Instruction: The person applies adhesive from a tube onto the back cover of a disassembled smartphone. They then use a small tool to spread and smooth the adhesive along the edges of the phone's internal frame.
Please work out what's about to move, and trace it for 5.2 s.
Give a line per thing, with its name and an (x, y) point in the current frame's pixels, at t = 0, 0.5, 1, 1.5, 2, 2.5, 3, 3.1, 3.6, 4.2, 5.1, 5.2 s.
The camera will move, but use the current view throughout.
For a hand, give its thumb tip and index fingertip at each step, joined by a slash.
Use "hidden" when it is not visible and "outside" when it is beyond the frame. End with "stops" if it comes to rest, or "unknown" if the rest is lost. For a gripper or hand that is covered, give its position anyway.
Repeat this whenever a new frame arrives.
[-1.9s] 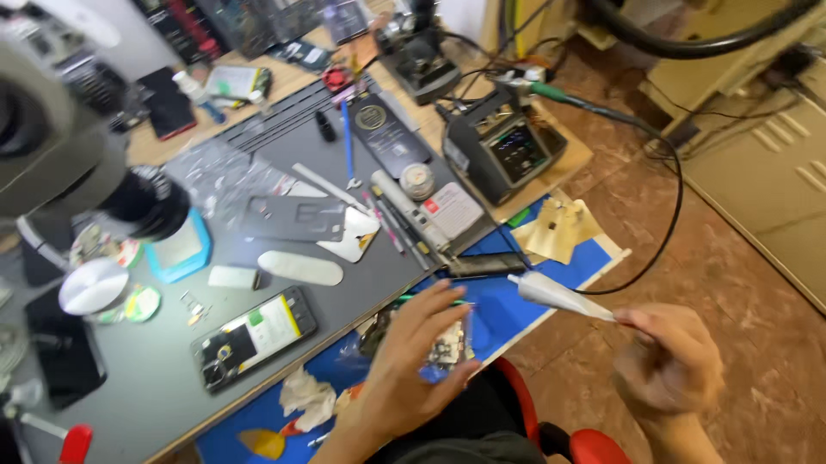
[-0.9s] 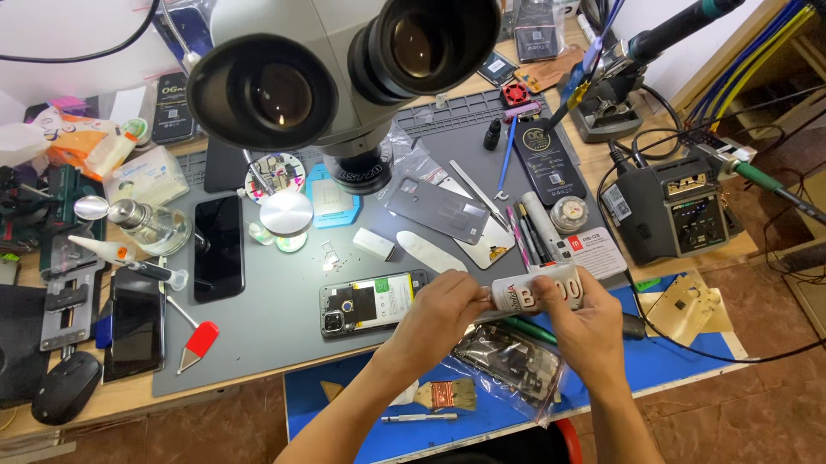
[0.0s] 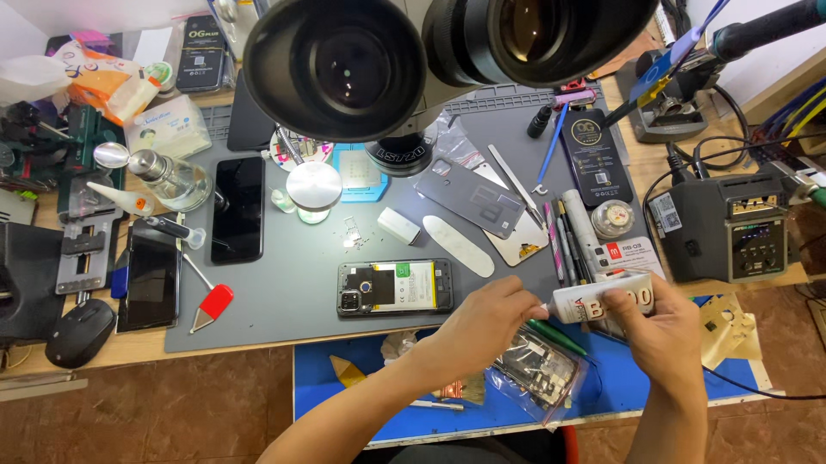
B-7000 glue tube: (601, 300) (709, 290) (652, 274) (620, 288) (647, 316) (685, 330) (669, 332) (658, 332) (627, 277) (612, 272) (544, 314) (567, 312)
small white glue cap: (543, 309) hidden hidden hidden (518, 276) stops
crumpled white tissue: (399, 345) (399, 345) (399, 345) (399, 345) (399, 345) (399, 345) (417, 367) (418, 364) (413, 361) (421, 365) (456, 363) (451, 367)
left hand: (540, 313)/(534, 314) (518, 295)/(514, 309) (539, 275)/(537, 245) (565, 286)/(572, 277) (543, 323)/(549, 323) (520, 380)/(524, 358) (416, 369)/(402, 351) (412, 363)/(408, 349) (416, 365)/(397, 364) (409, 392)/(423, 369) (440, 340)/(437, 347) (443, 344)/(431, 355)
right hand: (612, 288)/(607, 285) (731, 284)/(721, 286) (679, 264)/(666, 259) (646, 267)/(634, 272) (680, 306)/(662, 291) (715, 319)/(702, 320) (703, 328)/(689, 319) (687, 330)/(678, 316) (648, 282)/(641, 259) (640, 276)/(623, 255) (542, 328)/(550, 300) (564, 329)/(578, 305)

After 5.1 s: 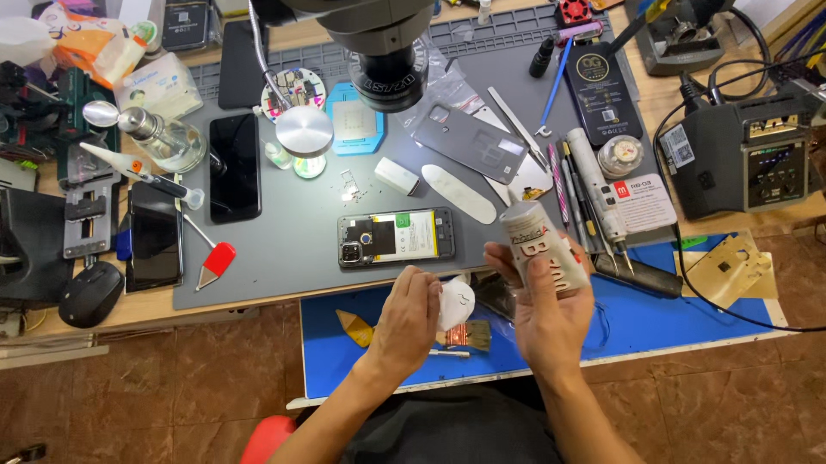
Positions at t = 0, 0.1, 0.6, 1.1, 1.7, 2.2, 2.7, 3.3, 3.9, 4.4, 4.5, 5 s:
B-7000 glue tube: (539, 247) (564, 244) (552, 169) (467, 124) (437, 228) (487, 240) (460, 282) (453, 282) (456, 272) (460, 265) (459, 264) (462, 259)
crumpled white tissue: (453, 303) (448, 310) (429, 307) (389, 318) stops
gray phone back cover: (470, 142) (470, 142) (470, 142) (449, 135) (393, 220) (346, 246) (414, 232) (417, 232) (420, 234) (422, 237) stops
left hand: (437, 283)/(435, 291) (441, 289)/(429, 300) (407, 309)/(427, 285) (412, 269)/(418, 250) (397, 237)/(392, 188) (304, 210)/(371, 190) (390, 187)/(456, 197) (392, 186)/(459, 198) (396, 187)/(462, 199) stops
right hand: (538, 261)/(546, 233) (561, 261)/(575, 237) (522, 191)/(553, 136) (456, 162)/(474, 111) (415, 256)/(426, 210) (492, 261)/(506, 222) (470, 278)/(473, 265) (462, 280)/(467, 267) (467, 269)/(472, 257) (469, 261)/(473, 241) (470, 261)/(472, 237) (475, 256)/(475, 243)

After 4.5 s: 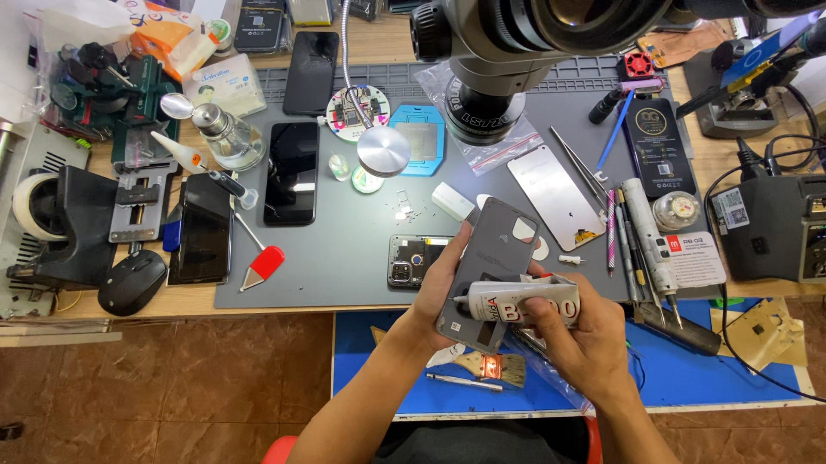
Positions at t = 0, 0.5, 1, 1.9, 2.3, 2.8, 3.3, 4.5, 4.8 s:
B-7000 glue tube: (521, 303) (525, 298) (529, 290) (535, 277) (539, 272) (545, 264) (551, 256) (569, 238) (572, 235)
gray phone back cover: (488, 272) (488, 275) (488, 277) (487, 280) (489, 282) (488, 284) (487, 289) (491, 297) (491, 299)
left hand: (472, 222)/(539, 244) (467, 223)/(535, 241) (469, 226)/(531, 240) (469, 226)/(534, 249) (471, 227)/(531, 259) (469, 229)/(532, 268) (471, 227)/(536, 263) (470, 242)/(539, 270) (470, 242)/(539, 270)
right hand: (536, 302)/(534, 278) (541, 297)/(536, 283) (542, 289)/(542, 287) (548, 274)/(549, 275) (549, 265)/(552, 281) (553, 258)/(555, 275) (554, 248)/(554, 270) (581, 227)/(576, 248) (586, 222)/(581, 243)

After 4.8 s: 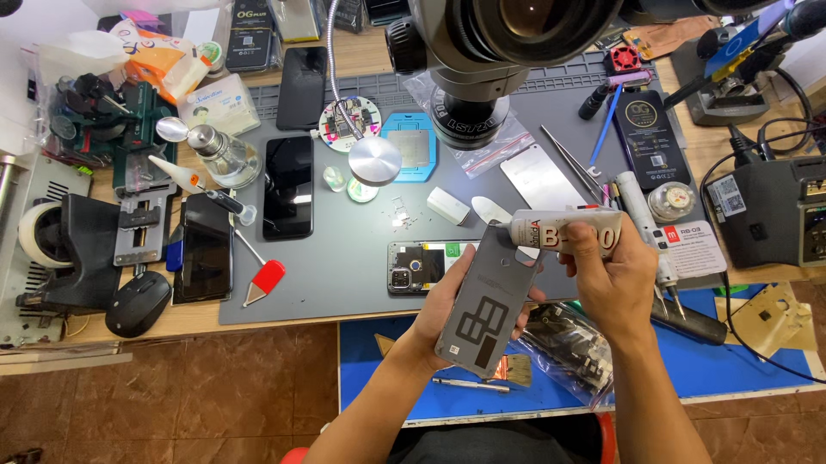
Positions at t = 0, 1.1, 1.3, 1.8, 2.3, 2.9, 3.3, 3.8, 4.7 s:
B-7000 glue tube: (564, 232) (567, 231) (567, 233) (567, 234) (566, 233) (564, 233) (558, 236) (554, 242) (542, 254)
gray phone back cover: (488, 300) (478, 297) (475, 295) (468, 292) (462, 289) (455, 286) (454, 284) stops
left hand: (465, 245)/(534, 269) (454, 243)/(521, 261) (446, 242)/(519, 257) (442, 242)/(510, 250) (436, 240)/(502, 249) (430, 237)/(497, 251) (426, 236)/(494, 254) (425, 232)/(494, 254) (419, 240)/(481, 257)
right hand: (576, 218)/(574, 240) (578, 220)/(578, 243) (576, 221)/(575, 245) (576, 220)/(573, 246) (574, 219)/(571, 243) (572, 218)/(570, 242) (567, 221)/(566, 242) (560, 226)/(562, 249) (546, 244)/(553, 262)

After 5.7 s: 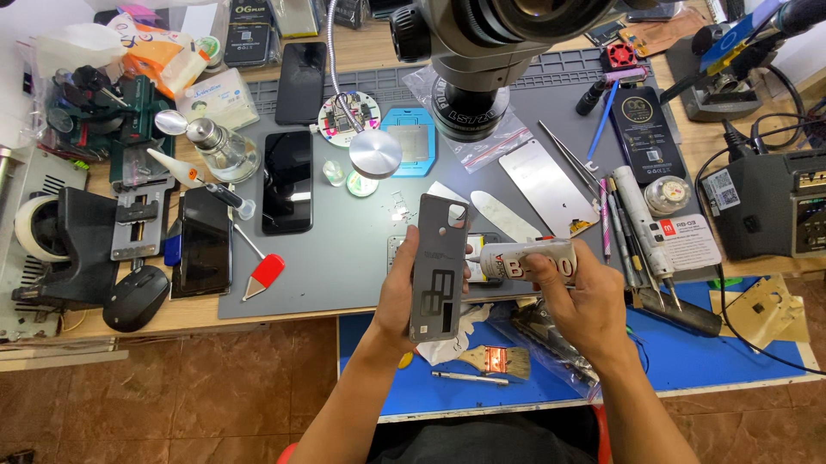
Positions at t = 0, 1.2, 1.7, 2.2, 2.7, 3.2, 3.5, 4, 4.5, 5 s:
B-7000 glue tube: (527, 262) (507, 278) (498, 285) (492, 293) (489, 301) (488, 306) (486, 308) (481, 310) (478, 312) (472, 315)
gray phone back cover: (439, 268) (423, 261) (411, 259) (402, 257) (394, 256) (390, 256) (387, 255) (389, 255) stops
left hand: (405, 228)/(461, 231) (388, 225)/(444, 217) (378, 226)/(436, 214) (363, 227)/(420, 211) (351, 227)/(408, 208) (348, 224)/(406, 208) (345, 223)/(402, 206) (346, 221)/(404, 206) (350, 222)/(408, 207) (356, 222)/(413, 208)
right hand: (531, 253)/(541, 269) (513, 271)/(525, 281) (504, 280)/(520, 288) (499, 291)/(509, 293) (496, 298)/(506, 299) (497, 310)/(505, 300) (495, 312)/(501, 299) (489, 313)/(496, 300) (486, 314)/(493, 301) (480, 317)/(489, 301)

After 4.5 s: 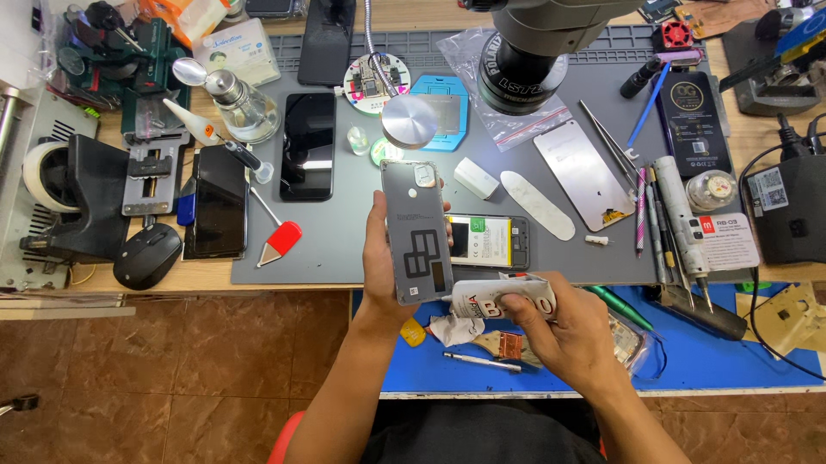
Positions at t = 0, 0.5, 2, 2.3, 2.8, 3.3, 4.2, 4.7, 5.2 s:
B-7000 glue tube: (501, 299) (494, 301) (478, 302) (526, 244) (551, 211) (547, 212) (538, 221) stops
gray phone back cover: (417, 232) (421, 233) (429, 235) (438, 253) (456, 270) (457, 270) (454, 265) (450, 263) (446, 261)
left hand: (376, 194)/(437, 183) (382, 195)/(443, 185) (392, 199)/(453, 190) (398, 211)/(475, 193) (418, 232)/(485, 225) (422, 232)/(484, 223) (418, 226)/(482, 225) (412, 221)/(481, 221) (406, 217)/(476, 217)
right hand: (511, 301)/(517, 288) (504, 304)/(514, 288) (488, 306)/(496, 288) (551, 233)/(531, 244) (573, 201)/(557, 212) (568, 202)/(555, 212) (557, 210)/(546, 224) (553, 215)/(542, 230) (558, 211)/(548, 231)

